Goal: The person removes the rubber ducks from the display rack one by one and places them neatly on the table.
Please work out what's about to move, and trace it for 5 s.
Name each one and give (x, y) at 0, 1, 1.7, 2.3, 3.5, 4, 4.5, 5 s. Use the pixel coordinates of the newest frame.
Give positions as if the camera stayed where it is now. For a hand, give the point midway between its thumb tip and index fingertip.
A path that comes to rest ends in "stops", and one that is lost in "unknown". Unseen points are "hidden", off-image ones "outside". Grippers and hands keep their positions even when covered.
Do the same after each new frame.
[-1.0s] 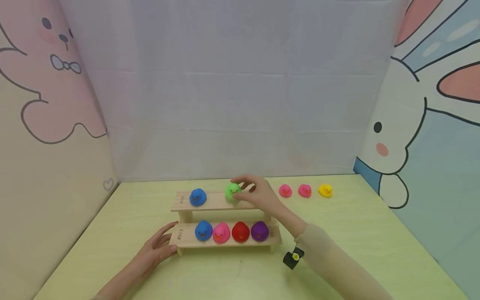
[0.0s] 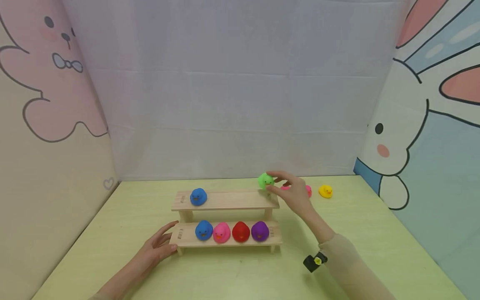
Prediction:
green rubber duck: (265, 182) (285, 187) (288, 205) (290, 212) stops
right hand: (266, 181) (286, 188) (288, 204) (291, 210) stops

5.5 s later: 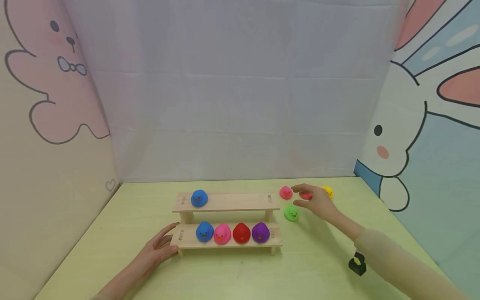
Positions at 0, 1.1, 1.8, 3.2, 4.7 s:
right hand: (292, 196) (239, 176) (205, 182) (191, 197) (193, 197)

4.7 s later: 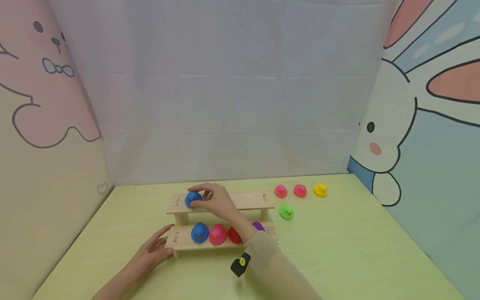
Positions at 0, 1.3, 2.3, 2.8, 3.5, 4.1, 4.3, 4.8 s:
blue rubber duck: (193, 200) (199, 199) (224, 200) (251, 197) (284, 195) (298, 198) (301, 200) (304, 203)
right hand: (188, 198) (196, 196) (223, 198) (251, 197) (286, 195) (299, 197) (302, 199) (305, 202)

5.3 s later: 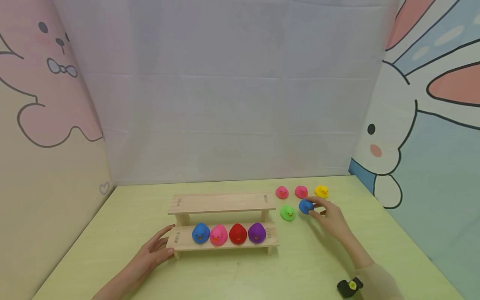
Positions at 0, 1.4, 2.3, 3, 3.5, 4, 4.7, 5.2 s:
right hand: (306, 205) (309, 211) (309, 211) (306, 205) (305, 206) (298, 202) (269, 216) (255, 229)

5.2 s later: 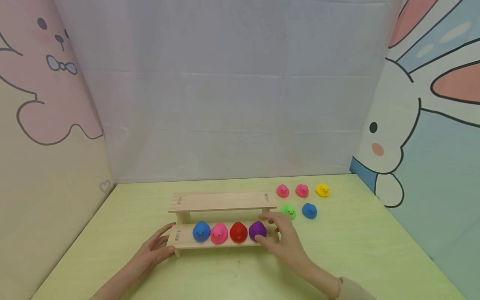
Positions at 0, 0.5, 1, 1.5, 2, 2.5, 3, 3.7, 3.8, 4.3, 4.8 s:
purple rubber duck: (258, 232) (258, 232) (257, 232) (260, 235) (275, 227) (293, 214) (309, 204) (325, 200) (327, 201) (331, 205) (332, 208)
right hand: (256, 227) (253, 233) (253, 233) (258, 235) (273, 227) (293, 215) (308, 206) (327, 201) (328, 201) (332, 204) (333, 208)

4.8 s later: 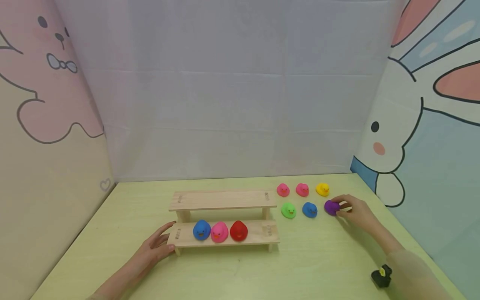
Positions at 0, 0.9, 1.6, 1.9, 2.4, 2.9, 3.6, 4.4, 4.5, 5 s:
right hand: (333, 207) (332, 207) (332, 207) (332, 207) (332, 207) (332, 208) (329, 199) (304, 192) (300, 191) (278, 194)

